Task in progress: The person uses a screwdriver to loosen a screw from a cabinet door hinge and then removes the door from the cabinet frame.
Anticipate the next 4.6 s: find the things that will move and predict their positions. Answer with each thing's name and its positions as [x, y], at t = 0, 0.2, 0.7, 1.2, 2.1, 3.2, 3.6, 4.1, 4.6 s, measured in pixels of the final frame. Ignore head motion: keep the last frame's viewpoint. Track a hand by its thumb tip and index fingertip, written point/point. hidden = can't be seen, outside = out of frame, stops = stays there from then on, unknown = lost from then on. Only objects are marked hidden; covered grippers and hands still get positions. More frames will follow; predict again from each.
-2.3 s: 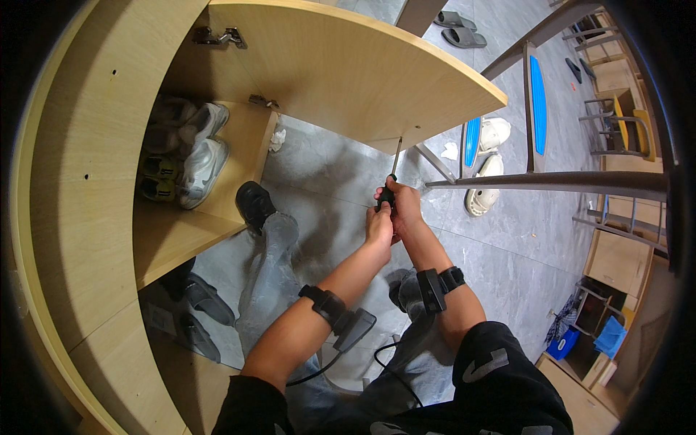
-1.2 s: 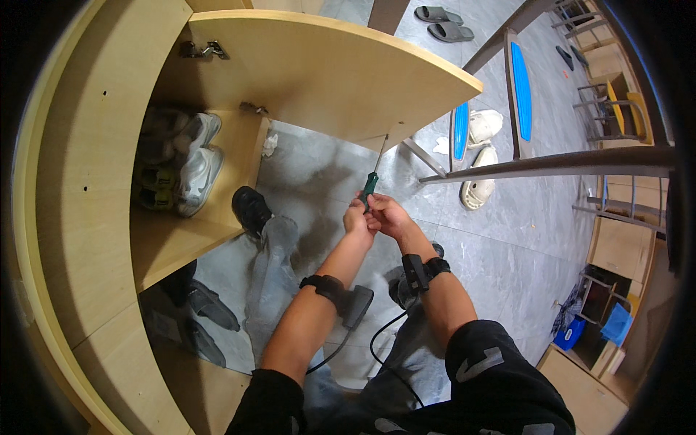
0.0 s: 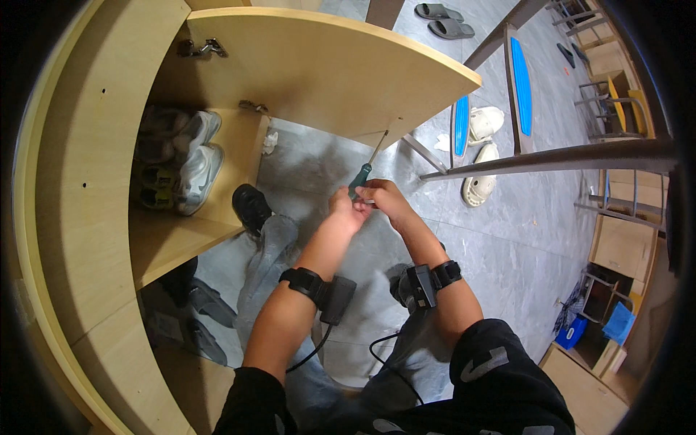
green-handled screwdriver: [369, 164] [372, 163] [377, 169] [378, 168] [379, 173] [362, 172] [365, 166] [373, 160] [336, 199]
light wooden cabinet door: [329, 74] [329, 74] [329, 74] [329, 74] [329, 74] [329, 74] [311, 71] [310, 82] [299, 123]
left hand: [349, 186]/[357, 188] [352, 184]/[360, 190] [361, 186]/[372, 194] [362, 189]/[370, 200] [372, 185]/[382, 189] [358, 182]/[363, 186] [362, 176]/[369, 184] [366, 167]/[367, 171] [336, 206]/[327, 214]
right hand: [357, 190]/[360, 192] [364, 184]/[360, 185] [362, 188]/[371, 188] [371, 191]/[366, 180] [372, 184]/[376, 185] [359, 169]/[364, 173] [426, 136]/[438, 120] [441, 83]/[454, 69] [381, 147]/[406, 142]

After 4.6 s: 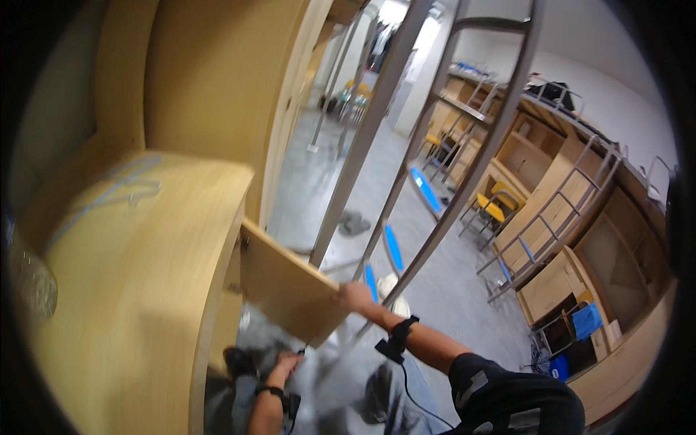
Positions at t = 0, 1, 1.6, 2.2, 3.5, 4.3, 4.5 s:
green-handled screwdriver: [301, 352] [160, 393] [94, 417] hidden hidden hidden hidden
light wooden cabinet door: [289, 288] [269, 298] [247, 293] [246, 299] [255, 298] stops
left hand: [303, 355]/[298, 361] [188, 427]/[166, 410] unknown
right hand: [330, 298]/[341, 295] [304, 336]/[310, 323] [290, 345]/[291, 335] [294, 362]/[290, 347] [302, 361]/[299, 358] [298, 362]/[293, 353] [298, 362]/[293, 352]

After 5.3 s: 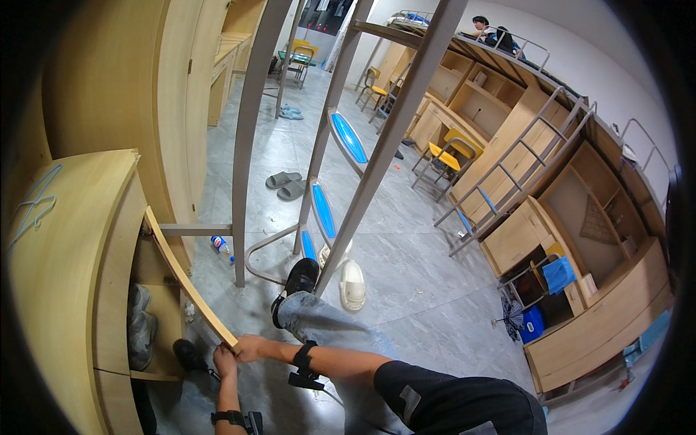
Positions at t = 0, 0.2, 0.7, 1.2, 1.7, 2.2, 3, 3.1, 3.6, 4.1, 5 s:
light wooden cabinet door: [188, 288] [188, 290] [190, 287] [192, 286] [194, 284] [208, 283] [219, 304] [219, 304] [220, 300] [210, 288] [193, 295]
left hand: [223, 342]/[228, 343] [224, 344]/[227, 345] [225, 342]/[231, 345] [227, 342]/[233, 342] [227, 340]/[235, 344] [225, 346]/[231, 347] [241, 353]/[239, 348] [241, 353]/[238, 348] [241, 350]/[239, 346] [246, 348]/[245, 345] [236, 350]/[238, 354]
right hand: [238, 360]/[233, 344] [239, 360]/[238, 345] [237, 357]/[237, 341] [238, 358]/[237, 340] [239, 357]/[239, 339] [252, 351]/[251, 345] [247, 348]/[244, 342] [247, 350]/[245, 344] [248, 349]/[252, 345] [249, 348]/[249, 343] [245, 347]/[242, 345]

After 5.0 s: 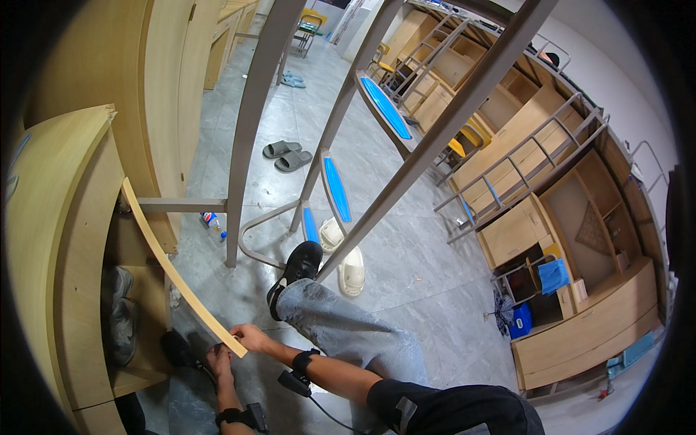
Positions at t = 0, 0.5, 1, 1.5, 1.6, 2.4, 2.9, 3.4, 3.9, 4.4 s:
light wooden cabinet door: [176, 281] [176, 281] [176, 281] [177, 280] [177, 281] [173, 284] [165, 293] stops
small silver door knob: hidden [236, 337] [238, 341] [236, 341] [236, 341] [234, 341] [224, 343] stops
left hand: [225, 342]/[227, 347] [221, 340]/[226, 348] [224, 341]/[227, 345] [234, 343]/[231, 342] [240, 347]/[233, 344] [239, 348]/[223, 346] [234, 355]/[220, 340] stops

